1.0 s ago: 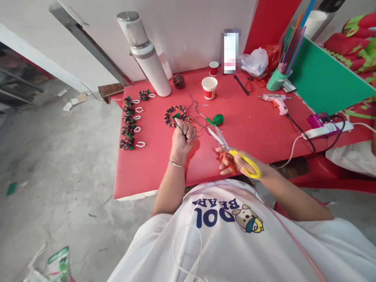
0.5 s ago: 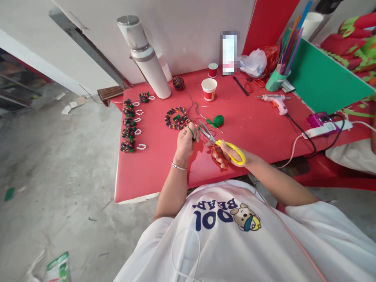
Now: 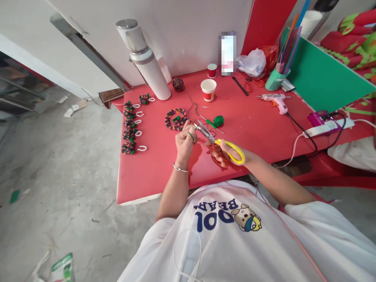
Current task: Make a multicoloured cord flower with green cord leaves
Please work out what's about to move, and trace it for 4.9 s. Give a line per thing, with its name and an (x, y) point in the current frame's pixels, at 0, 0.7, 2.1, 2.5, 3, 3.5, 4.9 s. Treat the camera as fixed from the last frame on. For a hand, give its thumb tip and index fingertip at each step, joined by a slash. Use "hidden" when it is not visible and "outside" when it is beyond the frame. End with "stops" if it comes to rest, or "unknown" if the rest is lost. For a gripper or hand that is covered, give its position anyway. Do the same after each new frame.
scissors with yellow and red handles: (219, 146) (217, 153) (254, 127) stops
green cord leaf with trailing tail: (192, 137) (192, 137) (199, 131) (198, 130) (204, 131) (201, 128) (198, 126)
left hand: (192, 127)/(193, 144) (185, 120)/(194, 140) (195, 119)/(203, 127) (204, 133)/(201, 123) (203, 134)/(205, 128) (200, 129)/(199, 126) (199, 126)/(198, 127)
right hand: (220, 142)/(207, 147) (219, 141)/(203, 152) (199, 135)/(197, 133) (204, 110)/(209, 118) (218, 97)/(221, 109) (203, 123)/(206, 118) (203, 117)/(207, 121)

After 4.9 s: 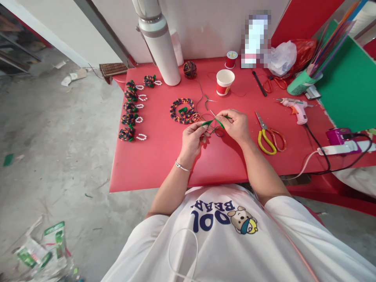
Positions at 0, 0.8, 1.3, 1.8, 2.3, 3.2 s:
green cord leaf with trailing tail: (207, 124) (206, 122) (207, 121) (205, 126) (202, 122) (192, 118)
right hand: (215, 114)/(217, 119) (207, 123)/(210, 129) (208, 121)/(209, 127) (205, 123)/(212, 134) (206, 123)/(210, 132) (237, 96)/(233, 115)

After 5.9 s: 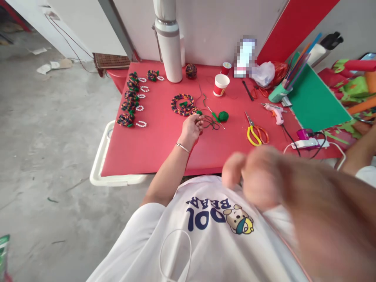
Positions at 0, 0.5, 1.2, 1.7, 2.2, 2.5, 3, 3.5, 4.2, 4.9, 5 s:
left hand: (200, 115)/(198, 116) (194, 117)/(193, 117) (206, 117)/(203, 111) (207, 116)/(206, 119) (201, 121)/(204, 120) (204, 117)/(202, 119) (192, 108)/(188, 115) (214, 118)/(210, 124) (207, 116)/(202, 117) (207, 118)/(203, 121) (206, 120)/(203, 121)

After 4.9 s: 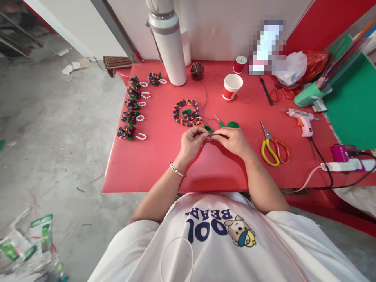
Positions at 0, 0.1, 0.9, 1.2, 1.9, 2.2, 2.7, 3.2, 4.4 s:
small green cord ball: (233, 125) (233, 125) (239, 113) (241, 106) stops
green-handled crochet hook: (222, 124) (222, 124) (224, 127) (225, 113) stops
left hand: (212, 133)/(207, 135) (211, 134)/(207, 135) (214, 141)/(211, 142) (214, 138)/(210, 138) (214, 134)/(207, 135) (213, 133)/(208, 135) (214, 137)/(209, 134) (216, 139)/(211, 136) (215, 139)/(210, 132)
right hand: (211, 136)/(210, 138) (212, 136)/(212, 138) (226, 123)/(228, 119) (228, 117)/(225, 117) (211, 139)/(211, 138) (214, 138)/(212, 140) (214, 140)/(213, 142) stops

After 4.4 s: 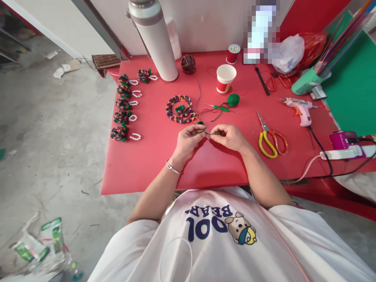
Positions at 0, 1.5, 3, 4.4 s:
left hand: (210, 135)/(205, 128) (208, 133)/(203, 126) (210, 131)/(207, 133) (209, 130)/(204, 137)
right hand: (210, 137)/(211, 138) (210, 136)/(211, 138) (210, 133)/(210, 134) (215, 129)/(212, 115)

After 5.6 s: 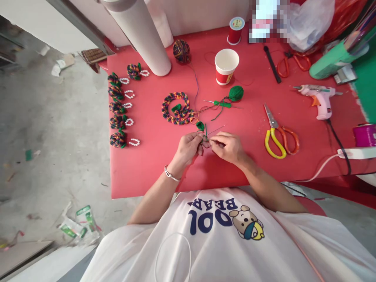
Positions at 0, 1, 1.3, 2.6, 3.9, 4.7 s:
thin metal needle: (217, 129) (217, 129) hidden hidden hidden (216, 146)
left hand: (207, 130)/(205, 141) (209, 135)/(207, 144) (203, 134)/(204, 144) (213, 137)/(207, 140) (213, 129)/(208, 134) (210, 129)/(208, 133)
right hand: (211, 140)/(208, 143) (203, 134)/(207, 144) (205, 132)/(208, 135) (212, 135)/(212, 126) (210, 136)/(207, 136) (212, 131)/(212, 132)

